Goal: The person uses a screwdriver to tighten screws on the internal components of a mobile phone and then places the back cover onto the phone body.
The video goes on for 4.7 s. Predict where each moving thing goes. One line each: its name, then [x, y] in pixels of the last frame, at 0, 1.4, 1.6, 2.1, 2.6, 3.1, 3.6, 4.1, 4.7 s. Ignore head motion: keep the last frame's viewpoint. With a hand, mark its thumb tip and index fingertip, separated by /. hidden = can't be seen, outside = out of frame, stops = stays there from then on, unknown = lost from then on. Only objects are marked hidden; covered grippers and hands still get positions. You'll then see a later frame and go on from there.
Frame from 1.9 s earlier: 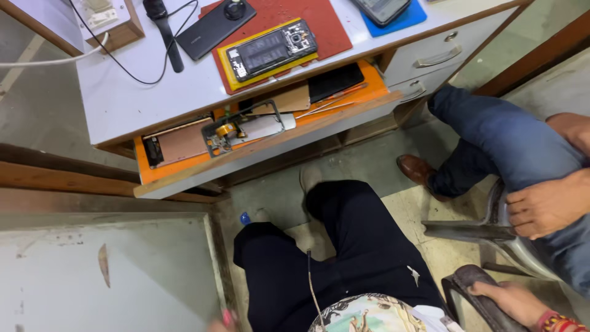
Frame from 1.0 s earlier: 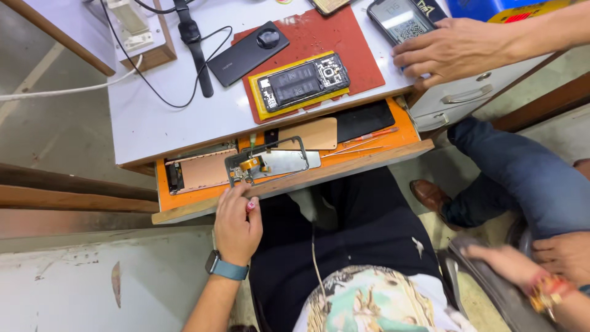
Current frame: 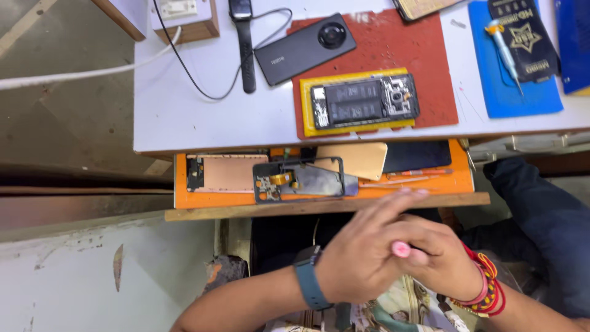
red precision screwdriver: [401, 249] [441, 28] [397, 55] [382, 61] [377, 65] [376, 67] [362, 57] [346, 60] [346, 53]
left hand: [423, 257]/[428, 230] [321, 89]/[316, 72] [331, 94]/[322, 74] [332, 95]/[330, 86] [329, 95]/[328, 89] [331, 97]/[327, 91] [338, 104]/[311, 58] [338, 105]/[325, 81] [337, 102]/[324, 77]
right hand: [391, 250]/[385, 237] [422, 33]/[432, 22] [383, 63]/[389, 53] [367, 71]/[372, 59] [364, 74]/[368, 57] [360, 78]/[363, 61] [353, 64]/[352, 55] [340, 72]/[337, 54] [335, 72]/[346, 46]

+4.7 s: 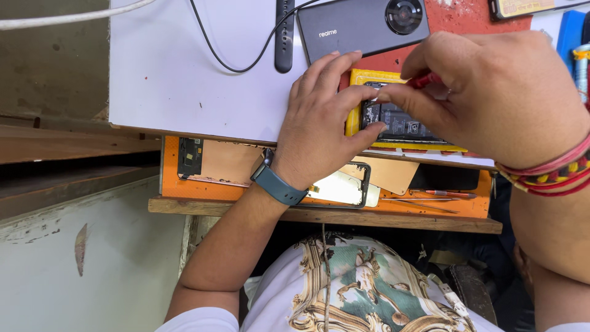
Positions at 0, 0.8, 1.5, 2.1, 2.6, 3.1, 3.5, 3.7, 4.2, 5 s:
red precision screwdriver: [420, 82] [416, 83] [586, 73] [543, 68] [456, 108] [453, 103] [440, 96] [466, 87] [442, 97] [431, 103]
left hand: [381, 130]/[372, 93] [378, 130]/[370, 94] [377, 127]/[368, 97] [378, 129]/[369, 99] [380, 126]/[378, 102] [375, 128]/[374, 80] [372, 130]/[372, 76] [346, 94]/[350, 62] [337, 92]/[346, 77] [343, 100]/[359, 79]
right hand: [398, 102]/[423, 72] [396, 102]/[410, 62] [569, 83]/[584, 66] [526, 82]/outside [438, 115]/[495, 74] [434, 109]/[487, 65] [424, 100]/[474, 56] [445, 95]/[514, 46] [426, 107]/[486, 46] [429, 116]/[423, 79]

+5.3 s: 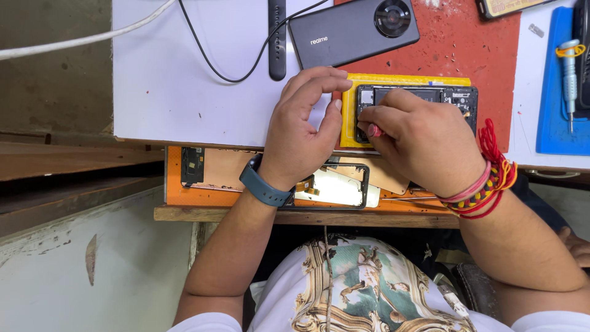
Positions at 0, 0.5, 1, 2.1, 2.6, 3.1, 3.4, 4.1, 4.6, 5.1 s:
red precision screwdriver: [374, 131] [421, 77] [391, 109] [394, 87] [387, 100] [442, 92] [431, 97] [425, 89] [415, 61] [407, 70]
left hand: [334, 105]/[345, 84] [340, 104]/[350, 85] [340, 105]/[352, 87] [352, 111]/[359, 92] [353, 113]/[354, 104] [361, 115]/[360, 110] [362, 117]/[360, 110] [371, 121]/[352, 88] [382, 133]/[368, 106] [380, 134]/[367, 107]
right hand: [370, 132]/[365, 119] [402, 82]/[411, 75] [381, 113]/[378, 101] [385, 92]/[394, 86] [363, 110]/[374, 103] [463, 73]/[439, 87] [430, 91]/[434, 79] [418, 82]/[429, 68] [414, 53]/[415, 57] [393, 78]/[395, 67]

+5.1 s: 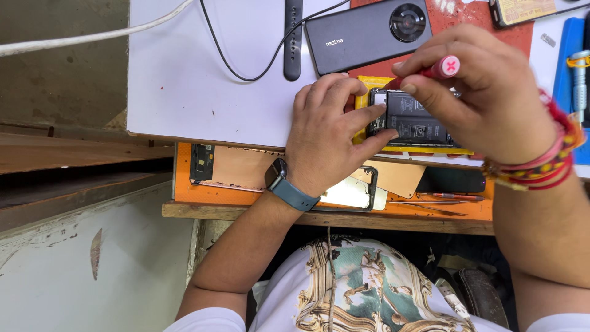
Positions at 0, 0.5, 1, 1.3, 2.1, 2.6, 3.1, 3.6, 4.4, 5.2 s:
red precision screwdriver: [424, 75] [418, 59] [415, 58] [417, 58] [505, 42] [485, 67] [402, 152] [399, 156] [399, 166] [396, 159]
left hand: [391, 137]/[379, 111] [389, 135]/[377, 109] [388, 134]/[375, 109] [388, 134]/[375, 110] [379, 122]/[376, 108] [369, 115]/[371, 101] [377, 125]/[372, 99] stops
right hand: [409, 83]/[412, 71] [402, 76]/[411, 34] [399, 73]/[417, 47] [395, 69]/[416, 39] [490, 64]/[492, 53] [471, 82]/[476, 72] [393, 155]/[394, 140] [388, 157]/[389, 142] [389, 156]/[385, 140] [382, 156]/[382, 141]

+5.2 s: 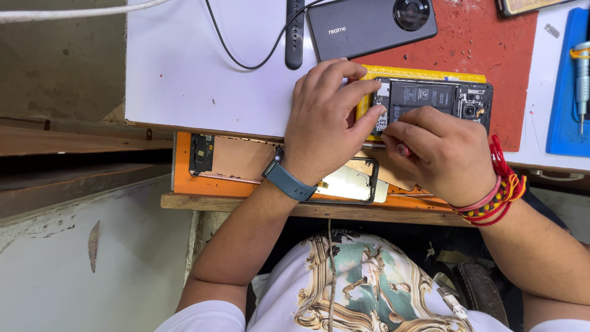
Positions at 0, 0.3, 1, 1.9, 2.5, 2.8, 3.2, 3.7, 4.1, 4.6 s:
red precision screwdriver: [402, 149] [403, 156] [481, 148] [435, 138] [431, 127] [427, 128] [428, 128] [430, 128] [582, 78] [481, 55]
left hand: [381, 113]/[375, 87] [382, 112]/[375, 86] [385, 126]/[378, 86] [386, 127]/[377, 87] [383, 127]/[380, 102] [384, 126]/[380, 103] [384, 126]/[379, 102] [386, 126]/[381, 100] [386, 124]/[383, 102] [366, 102]/[368, 74]
right hand: [388, 147]/[388, 131] [394, 148]/[388, 133] [459, 144]/[467, 132] [421, 138]/[435, 128] [425, 144]/[441, 115] [416, 144]/[430, 116] [419, 147]/[422, 121] [418, 145]/[426, 108] [545, 36]/[564, 11] [471, 64]/[482, 54]

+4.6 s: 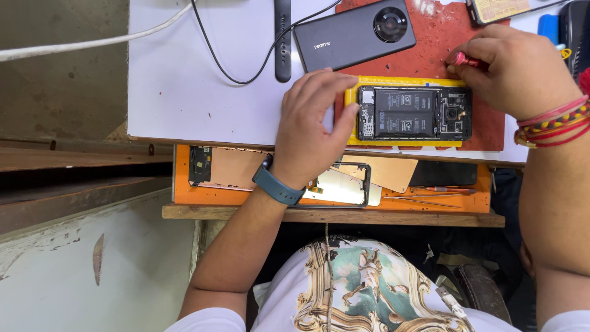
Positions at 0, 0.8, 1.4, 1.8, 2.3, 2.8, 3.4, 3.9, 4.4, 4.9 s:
red precision screwdriver: [464, 60] [503, 69] [459, 119] [451, 122] [501, 115] [507, 113] [497, 113] [490, 95] [498, 97] [495, 90]
left hand: [354, 108]/[354, 82] [383, 140]/[376, 102] [380, 144]/[372, 110] stops
right hand: [455, 69]/[466, 59] [486, 71]/[498, 77] [454, 120]/[454, 112] [446, 121]/[448, 113] [496, 108]/[487, 101] [497, 107]/[502, 107] [479, 115]/[499, 105] [469, 106]/[483, 82] [475, 106]/[498, 85] [483, 101]/[500, 78]

